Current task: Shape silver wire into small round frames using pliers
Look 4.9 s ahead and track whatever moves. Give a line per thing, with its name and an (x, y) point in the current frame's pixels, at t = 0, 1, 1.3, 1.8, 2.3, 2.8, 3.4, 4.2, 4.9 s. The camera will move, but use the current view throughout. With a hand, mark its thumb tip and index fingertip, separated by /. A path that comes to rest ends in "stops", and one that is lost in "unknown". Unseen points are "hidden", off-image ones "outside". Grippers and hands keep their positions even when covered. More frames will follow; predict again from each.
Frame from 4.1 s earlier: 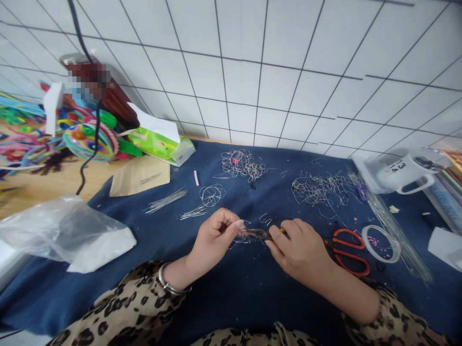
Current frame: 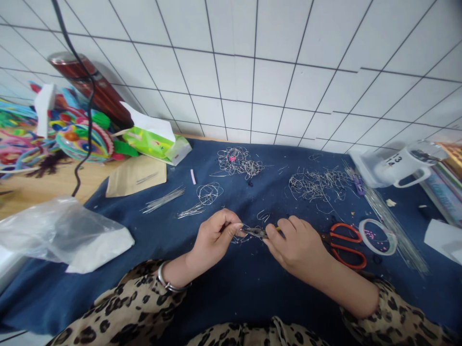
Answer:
yellow-handled pliers: (263, 233) (264, 232) (265, 231) (266, 229) (266, 231) (264, 231) (264, 232) (264, 232) (278, 226)
small looped silver wire frame: (240, 235) (242, 232) (242, 231) (241, 226) (240, 228) (240, 229) (240, 230) (240, 230) (257, 227)
left hand: (239, 225)/(240, 228) (240, 221)/(240, 224) (240, 221)/(240, 222) (238, 217)/(236, 220) (239, 218)/(236, 221) (239, 216)/(237, 219) (240, 217)/(239, 221) (241, 220)/(240, 222) (255, 213)/(253, 216)
right hand: (269, 241)/(269, 228) (271, 240)/(271, 226) (271, 239)/(271, 225) (273, 238)/(273, 224) (272, 239)/(272, 225) (269, 240)/(270, 226) (271, 237)/(269, 225) (270, 238)/(271, 225) (284, 234)/(284, 221)

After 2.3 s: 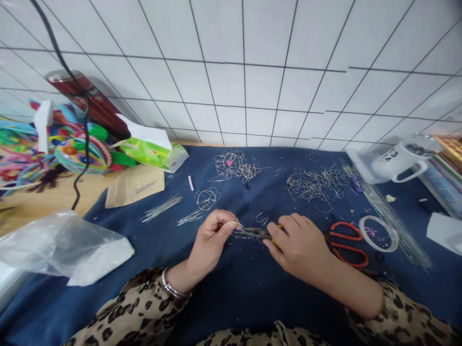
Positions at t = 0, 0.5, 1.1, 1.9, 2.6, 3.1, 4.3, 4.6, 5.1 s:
yellow-handled pliers: (263, 234) (261, 234) (261, 235) (262, 235) (275, 228) (298, 227) (294, 227) (294, 228) (299, 228)
small looped silver wire frame: (238, 232) (238, 233) (238, 234) (238, 234) (253, 231) (273, 226) stops
left hand: (236, 222)/(233, 225) (236, 220)/(234, 223) (237, 221)/(237, 225) (239, 223)/(238, 226) (251, 216)/(250, 220) (278, 209)/(276, 212) (273, 209)/(272, 211) (274, 211)/(272, 213) (274, 212)/(272, 215)
right hand: (270, 241)/(270, 227) (267, 243)/(267, 228) (269, 240)/(267, 228) (267, 241)/(268, 227) (281, 236)/(281, 222) (306, 236)/(306, 223) (300, 235)/(301, 223) (299, 236)/(299, 229) (305, 236)/(305, 224)

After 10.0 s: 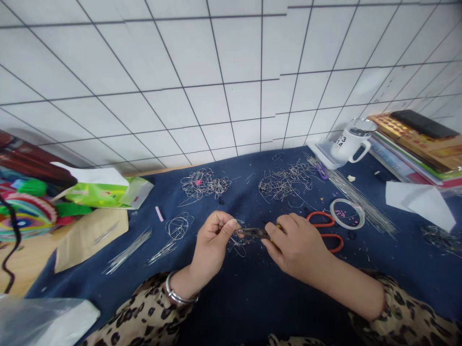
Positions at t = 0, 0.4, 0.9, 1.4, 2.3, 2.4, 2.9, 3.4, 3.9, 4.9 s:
yellow-handled pliers: (263, 234) (263, 234) (262, 234) (265, 228) (261, 239) (261, 239) (259, 243) (253, 249) (252, 252) (288, 232)
small looped silver wire frame: (238, 238) (238, 239) (238, 239) (237, 234) (240, 242) (239, 243) (239, 243) (242, 241) (245, 243) (237, 262)
left hand: (235, 221)/(236, 225) (236, 221)/(236, 225) (236, 222)/(236, 226) (229, 215)/(229, 219) (229, 231)/(230, 235) (229, 232)/(231, 236) (231, 232)/(233, 237) (237, 241)/(235, 240) (243, 245)/(241, 244) (234, 252)/(234, 249)
right hand: (268, 240)/(268, 229) (268, 242)/(268, 230) (267, 241)/(267, 230) (269, 232)/(265, 232) (266, 240)/(261, 251) (266, 239)/(260, 250) (262, 237)/(258, 250) (257, 239)/(250, 255) (256, 242)/(248, 258) (243, 255)/(237, 251)

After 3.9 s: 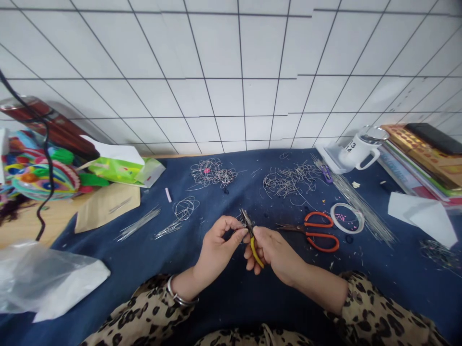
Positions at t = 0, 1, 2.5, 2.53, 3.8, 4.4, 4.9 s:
yellow-handled pliers: (252, 235) (288, 223) stops
small looped silver wire frame: (245, 229) (237, 243) (237, 232) (237, 232) (241, 232) stops
left hand: (244, 230)/(242, 229) (235, 233)/(236, 232) (234, 220)/(241, 217) (234, 220)/(241, 217) (238, 225)/(245, 222) (235, 223)/(243, 220) (234, 221)/(242, 222)
right hand: (257, 228)/(247, 242) (243, 238)/(238, 234) (247, 226)/(245, 226) (246, 226)/(245, 225) (247, 230)/(255, 234) (250, 227)/(244, 225) (251, 224)/(245, 217)

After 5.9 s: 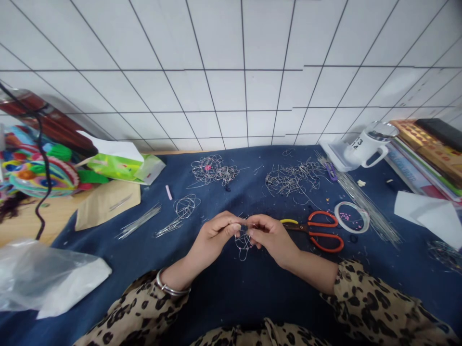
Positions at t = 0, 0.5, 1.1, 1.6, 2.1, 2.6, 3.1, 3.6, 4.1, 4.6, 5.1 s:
small looped silver wire frame: (243, 237) (242, 236) (242, 230) (242, 225) (242, 225) (242, 226) stops
right hand: (250, 232)/(246, 224) (249, 232)/(245, 224) (252, 227)/(250, 226) (253, 231)/(252, 229) (252, 233)/(251, 231) (252, 232)/(251, 229) (252, 233)/(251, 231) (253, 235)/(251, 234) (255, 231)/(251, 222) (255, 232)/(252, 225) (254, 233)/(253, 227)

